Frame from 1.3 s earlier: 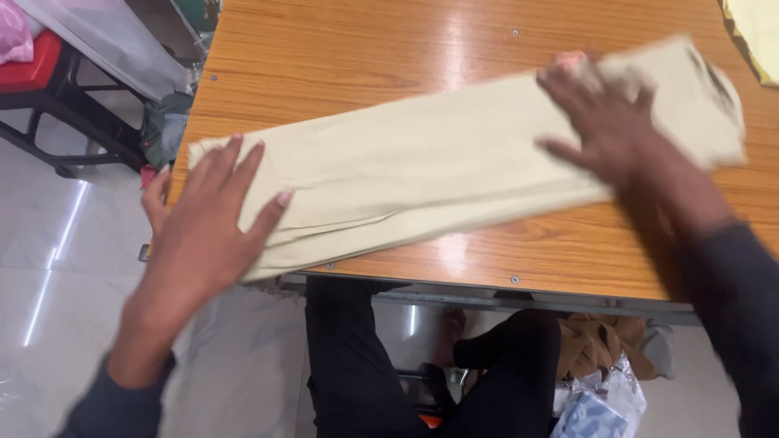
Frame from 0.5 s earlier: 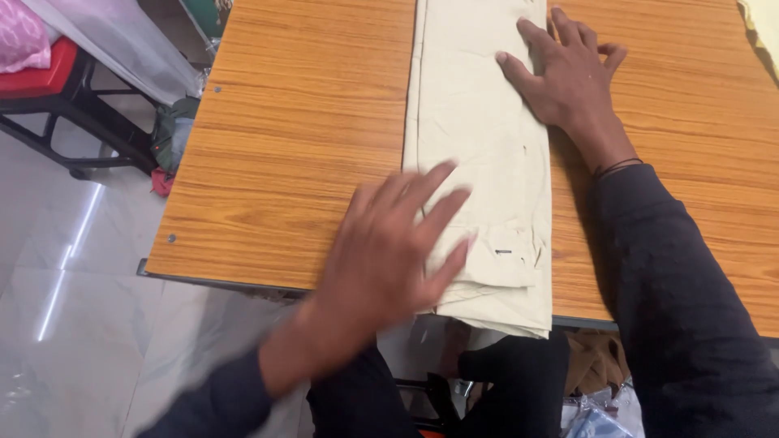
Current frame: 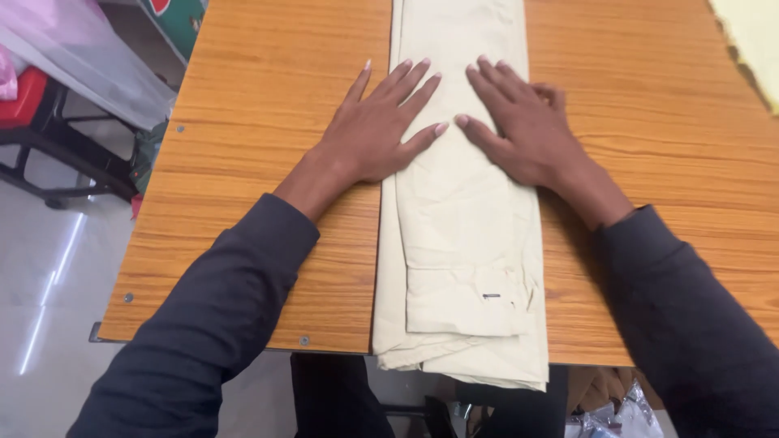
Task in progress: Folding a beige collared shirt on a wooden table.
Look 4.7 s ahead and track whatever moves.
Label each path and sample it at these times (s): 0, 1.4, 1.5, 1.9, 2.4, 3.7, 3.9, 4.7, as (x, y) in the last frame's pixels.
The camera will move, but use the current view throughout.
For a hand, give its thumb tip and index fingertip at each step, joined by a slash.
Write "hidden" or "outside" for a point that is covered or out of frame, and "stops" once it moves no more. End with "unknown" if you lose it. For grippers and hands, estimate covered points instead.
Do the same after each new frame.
beige collared shirt: (459, 128) (458, 124) (458, 124) (458, 126) (447, 121) (447, 108) (465, 149) (481, 127)
left hand: (441, 128)/(436, 74) (448, 150)/(449, 87) (447, 152)/(448, 90) (441, 152)/(448, 92) (434, 132)/(438, 83) (476, 220)/(473, 144) (524, 298)/(502, 202) (467, 179)/(461, 131)
right hand: (463, 122)/(472, 69) (472, 164)/(469, 98) (473, 166)/(470, 91) (450, 267)/(411, 189) (447, 322)/(399, 230) (507, 172)/(483, 120) (502, 169)/(490, 114) (529, 138)/(551, 72)

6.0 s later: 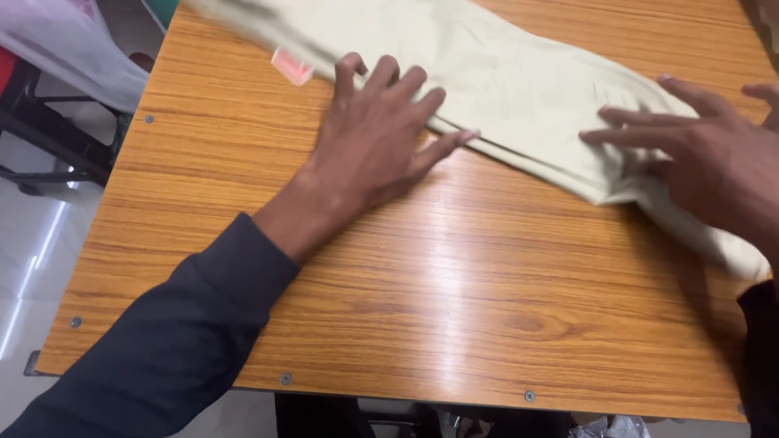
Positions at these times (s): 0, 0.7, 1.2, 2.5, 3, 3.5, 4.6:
beige collared shirt: (481, 85) (485, 130) (476, 122) stops
left hand: (469, 133)/(439, 96) (442, 118)/(448, 66) (356, 94)/(353, 39) (430, 148)/(431, 82) (347, 102)/(345, 44) (290, 95)/(288, 37) (442, 181)/(457, 117)
right hand: (626, 189)/(587, 149) (608, 136)/(609, 81) (625, 128)/(666, 69) (620, 143)/(636, 85) (614, 140)/(650, 80) (662, 109)/(698, 69) (673, 120)/(696, 69)

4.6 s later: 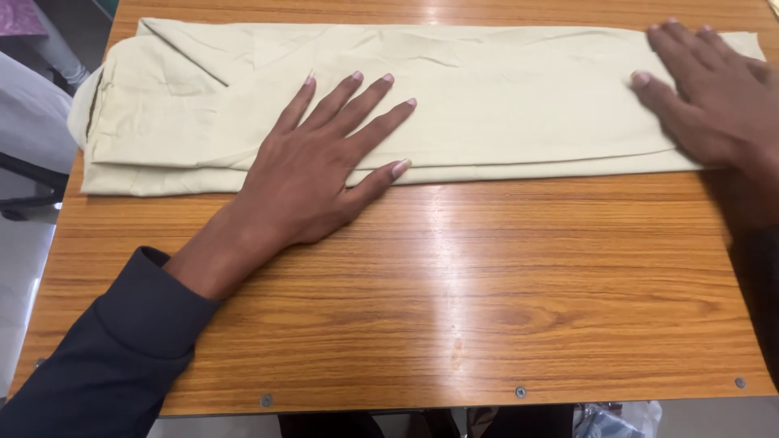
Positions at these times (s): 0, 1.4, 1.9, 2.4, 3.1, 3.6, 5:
beige collared shirt: (432, 103) (432, 103) (432, 103) (432, 103) (423, 94) (451, 58) (421, 65)
left hand: (402, 172)/(412, 105) (269, 90)/(253, 33) (330, 109)/(311, 33) (372, 157)/(380, 89) (364, 167)/(383, 104) (326, 98)/(350, 56) (313, 88)/(311, 49)
right hand: (637, 84)/(657, 29) (687, 52)/(695, 35) (646, 63)/(678, 12) (624, 90)/(641, 33) (707, 59)/(725, 17) (647, 91)/(656, 46) (590, 134)/(612, 66)

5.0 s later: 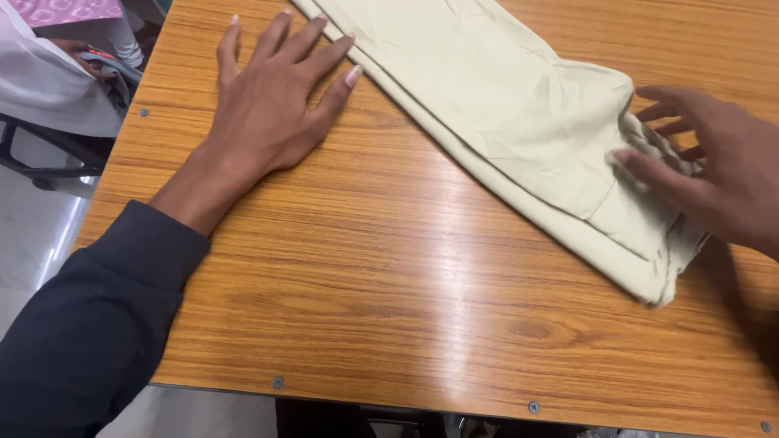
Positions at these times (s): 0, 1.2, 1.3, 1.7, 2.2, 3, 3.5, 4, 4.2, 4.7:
beige collared shirt: (456, 67) (428, 99) (444, 106) (465, 120) (462, 120) (462, 120) (462, 120) (462, 120) (465, 117) (466, 141)
left hand: (349, 80)/(350, 43) (417, 166)/(412, 80) (418, 169)/(405, 75) (419, 134)/(414, 49) (414, 172)/(441, 111) (416, 175)/(443, 116) (417, 176)/(444, 117) (417, 175)/(443, 116) (420, 177)/(444, 115) (330, 339)/(463, 188)
right hand: (620, 150)/(649, 84) (557, 285)/(543, 231) (562, 304)/(545, 257) (548, 296)/(519, 189) (565, 267)/(523, 180) outside/(464, 313) outside/(435, 365) outside/(446, 389) outside/(449, 389) (632, 384)/(557, 334)

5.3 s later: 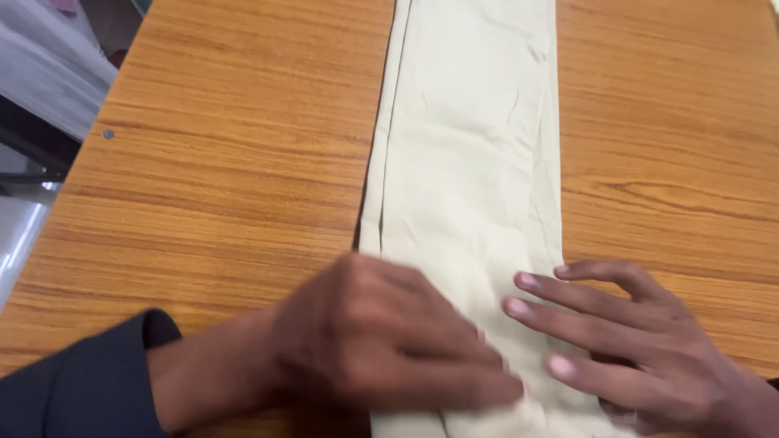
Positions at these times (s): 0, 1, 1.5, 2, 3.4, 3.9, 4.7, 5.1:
beige collared shirt: (466, 170) (487, 96) (478, 116) (526, 106) (486, 157) stops
left hand: (483, 388)/(503, 385) outside (423, 19)/outside outside (473, 199)/(488, 135) (475, 317)/(487, 192) (477, 331)/(492, 192) (482, 340)/(497, 188)
right hand: (615, 425)/(561, 355) (534, 238)/(535, 242) (531, 245)/(532, 249) (561, 235)/(553, 180) (524, 304)/(494, 234) (520, 356)/(483, 271) (530, 351)/(502, 242) (512, 342)/(498, 218)

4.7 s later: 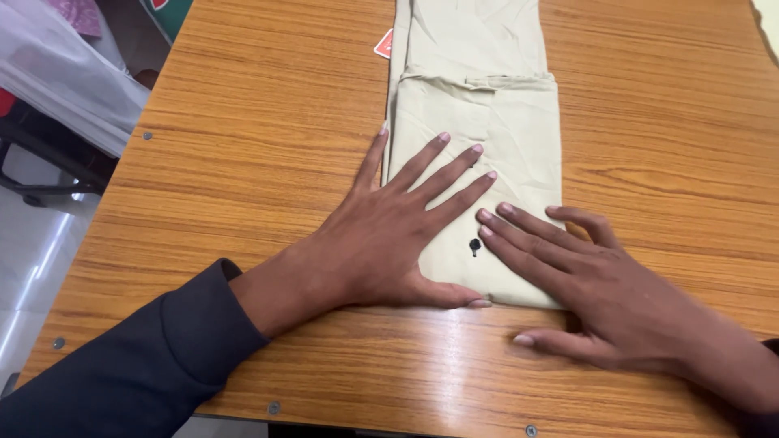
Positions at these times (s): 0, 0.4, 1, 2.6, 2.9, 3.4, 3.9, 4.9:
beige collared shirt: (475, 140) (475, 140) (496, 122) (492, 183) (532, 94) (496, 114) (532, 114) (524, 164)
left hand: (474, 312)/(489, 178) (478, 318)/(492, 173) (488, 290)/(485, 273) unknown
right hand: (525, 328)/(497, 224) (507, 320)/(494, 202) (540, 282)/(513, 175) (543, 275)/(491, 238) (543, 222)/(534, 218) (547, 176)/(558, 118) (545, 181)/(582, 110) (544, 240)/(541, 170)

